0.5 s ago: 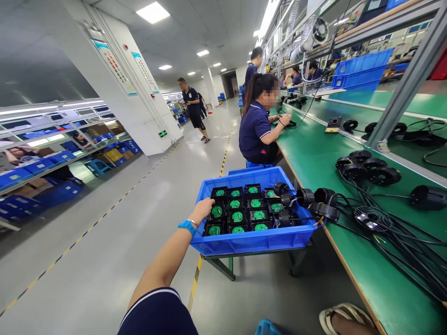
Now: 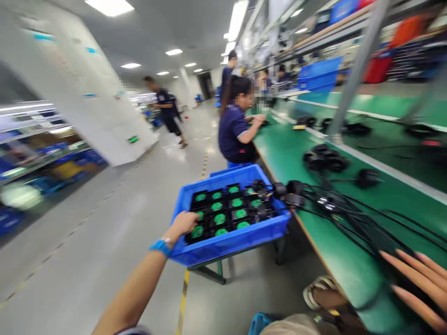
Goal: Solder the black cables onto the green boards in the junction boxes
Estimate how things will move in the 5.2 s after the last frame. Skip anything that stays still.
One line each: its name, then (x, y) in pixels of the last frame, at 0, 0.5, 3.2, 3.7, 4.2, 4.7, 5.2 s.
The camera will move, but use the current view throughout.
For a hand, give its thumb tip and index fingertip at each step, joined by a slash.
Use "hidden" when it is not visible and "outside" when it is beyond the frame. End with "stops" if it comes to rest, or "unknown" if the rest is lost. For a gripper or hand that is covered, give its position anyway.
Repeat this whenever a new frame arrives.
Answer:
black cable with strain relief: hidden hidden (440, 252) outside (442, 214) stops
left hand: (204, 223)/(203, 218) (358, 283)/(395, 297) outside outside outside unknown

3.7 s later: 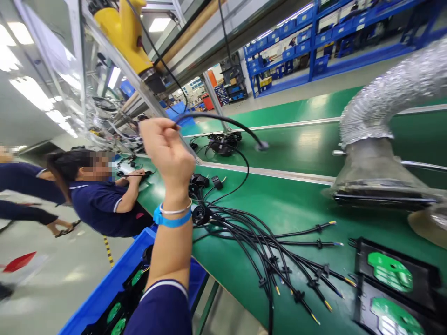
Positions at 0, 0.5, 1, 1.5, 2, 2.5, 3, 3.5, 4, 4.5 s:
black junction box with green board: (393, 272) (393, 272) (381, 275) (384, 277) stops
black cable with strain relief: (203, 115) (240, 187) stops
black cable with strain relief: hidden (265, 221) (295, 230) (312, 242) (309, 241) (318, 247) (318, 250) (299, 248) (289, 247) (292, 247)
left hand: (182, 140)/(191, 140) (306, 231)/(313, 226) (366, 250)/(370, 246) (430, 323)/(397, 282) (435, 299)/(401, 284) (417, 280)/(398, 284) (441, 287)/(398, 284) (404, 304)/(397, 290) (368, 278)/(369, 283) (367, 276)/(366, 285)

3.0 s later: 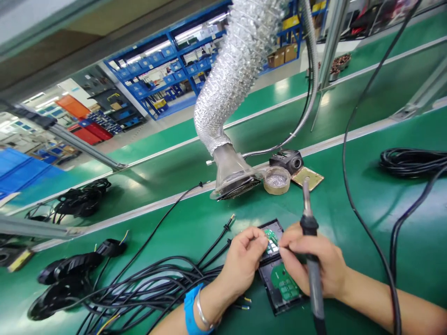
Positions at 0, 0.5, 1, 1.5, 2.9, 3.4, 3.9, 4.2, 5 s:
soldering iron: (312, 251) (295, 249) (326, 254) (312, 252) (308, 252) (311, 254) (313, 253) (312, 250) (317, 249)
left hand: (270, 236)/(264, 244) (268, 259)/(266, 249) (261, 247)/(264, 249) (259, 246)/(263, 252) (257, 246)/(260, 250) (257, 244)/(260, 249) (257, 245)/(259, 248) (258, 244)/(259, 246) (255, 249)/(259, 252)
right hand: (282, 248)/(284, 243) (277, 245)/(274, 245) (312, 250)/(293, 229) (299, 251)/(286, 243) (299, 249)/(284, 247) (300, 248)/(286, 247) (302, 252)/(286, 246) (300, 248)/(284, 245) (301, 246)/(284, 242)

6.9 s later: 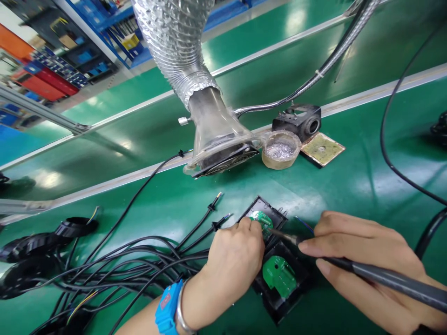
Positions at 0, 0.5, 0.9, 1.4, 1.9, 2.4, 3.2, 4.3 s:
black junction box with green board: (262, 220) (262, 220) (262, 220) (262, 220) (263, 224) (264, 225) (269, 226) (269, 226)
soldering iron: (353, 267) (337, 262) (336, 265) (358, 259) (309, 233) (307, 243) (350, 249) (335, 260)
black cable with strain relief: (193, 255) (193, 256) (194, 255) (193, 256) (193, 257) (191, 252) (189, 248) (190, 240)
left hand: (253, 236)/(254, 241) (252, 235)/(254, 239) (252, 236)/(255, 240) (253, 235)/(254, 239) (252, 236)/(254, 238) (258, 234)/(258, 237) (256, 231)/(260, 237) (254, 229)/(262, 233)
right hand: (326, 253)/(302, 254) (311, 251)/(289, 251) (314, 256)/(290, 255) (329, 248)/(306, 244) (286, 234)/(276, 226) (286, 241)/(278, 229) (330, 250)/(316, 247) (322, 251)/(300, 265)

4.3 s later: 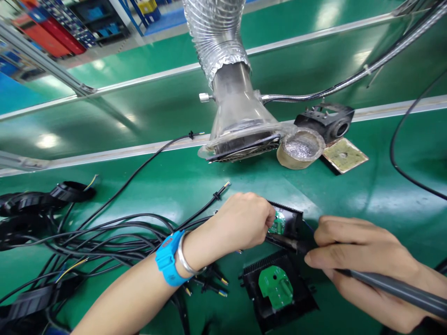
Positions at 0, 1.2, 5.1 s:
soldering iron: (353, 272) (382, 269) hidden
black cable with strain relief: (192, 224) (189, 225) (179, 254)
left hand: (260, 224)/(267, 230) (261, 224)/(267, 230) (59, 242)/(67, 224)
right hand: (338, 259)/(310, 269) (380, 269)/(357, 271) unknown

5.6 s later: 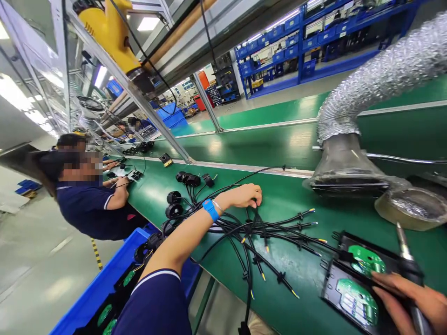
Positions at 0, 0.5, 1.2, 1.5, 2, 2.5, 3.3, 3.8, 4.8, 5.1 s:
soldering iron: hidden (420, 295) outside outside outside outside outside outside outside outside
black cable with strain relief: (254, 212) (264, 187) (276, 262) (271, 257) (271, 254) (275, 258) (269, 252) (275, 243) stops
left hand: (255, 206)/(257, 206) (254, 194)/(262, 190) outside/(402, 309) (391, 317)/(382, 315) (383, 333)/(398, 320) (366, 287)/(373, 304) (367, 326)/(379, 305) (354, 291)/(354, 295) (360, 292)/(350, 294) (361, 293)/(348, 293)

